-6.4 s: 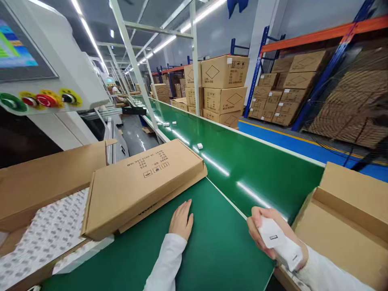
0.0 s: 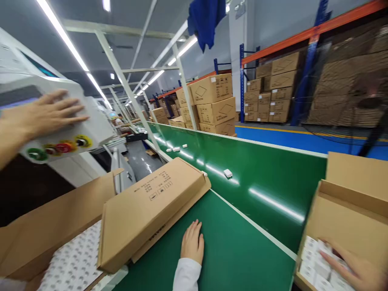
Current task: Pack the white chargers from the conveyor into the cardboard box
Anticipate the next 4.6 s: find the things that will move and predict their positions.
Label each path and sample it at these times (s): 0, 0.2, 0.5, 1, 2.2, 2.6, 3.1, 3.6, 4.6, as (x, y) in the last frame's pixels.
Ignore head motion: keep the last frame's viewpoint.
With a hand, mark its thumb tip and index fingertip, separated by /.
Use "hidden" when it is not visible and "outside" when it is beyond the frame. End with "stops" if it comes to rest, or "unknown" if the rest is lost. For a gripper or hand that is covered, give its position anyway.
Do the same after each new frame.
white charger: (228, 173) (228, 173) (228, 173) (228, 173) (245, 188) (284, 223) hidden hidden hidden
left hand: (205, 239)/(209, 222) (200, 234)/(203, 222) (200, 234)/(202, 223) (199, 233)/(202, 223) (194, 232)/(199, 221) stops

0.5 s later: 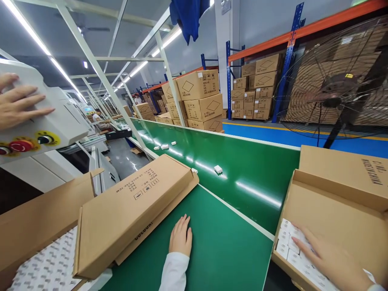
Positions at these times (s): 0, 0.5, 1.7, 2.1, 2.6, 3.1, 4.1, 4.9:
white charger: (218, 170) (218, 170) (228, 179) (261, 207) hidden hidden hidden hidden
white charger: (195, 171) (195, 171) (195, 171) (195, 171) (195, 171) (195, 171) (195, 171) (191, 188)
right hand: (298, 239)/(290, 224) (286, 199)/(280, 197) (224, 172)/(223, 179) (253, 194)/(254, 205) unknown

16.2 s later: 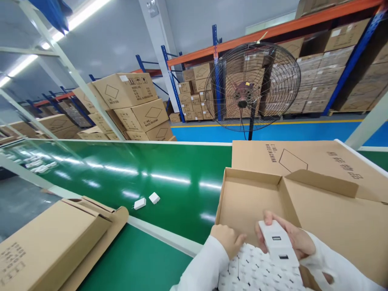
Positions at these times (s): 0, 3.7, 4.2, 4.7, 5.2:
white charger: (140, 204) (195, 234) (181, 281) (227, 239) hidden
left hand: (244, 233)/(235, 242) (201, 238)/(199, 233) (206, 267)/(201, 261) unknown
right hand: (289, 240)/(268, 226) (248, 235)/(237, 225) (205, 254)/(195, 251) (234, 219)/(234, 225) (207, 236)/(203, 225)

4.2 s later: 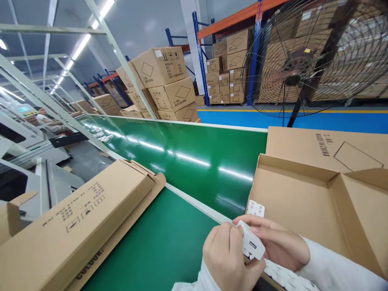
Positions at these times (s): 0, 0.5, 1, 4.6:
white charger: (250, 242) (270, 216) hidden hidden
right hand: (251, 227)/(237, 222) (270, 204)/(268, 210) (242, 213)/(236, 202) (128, 250)/(128, 255)

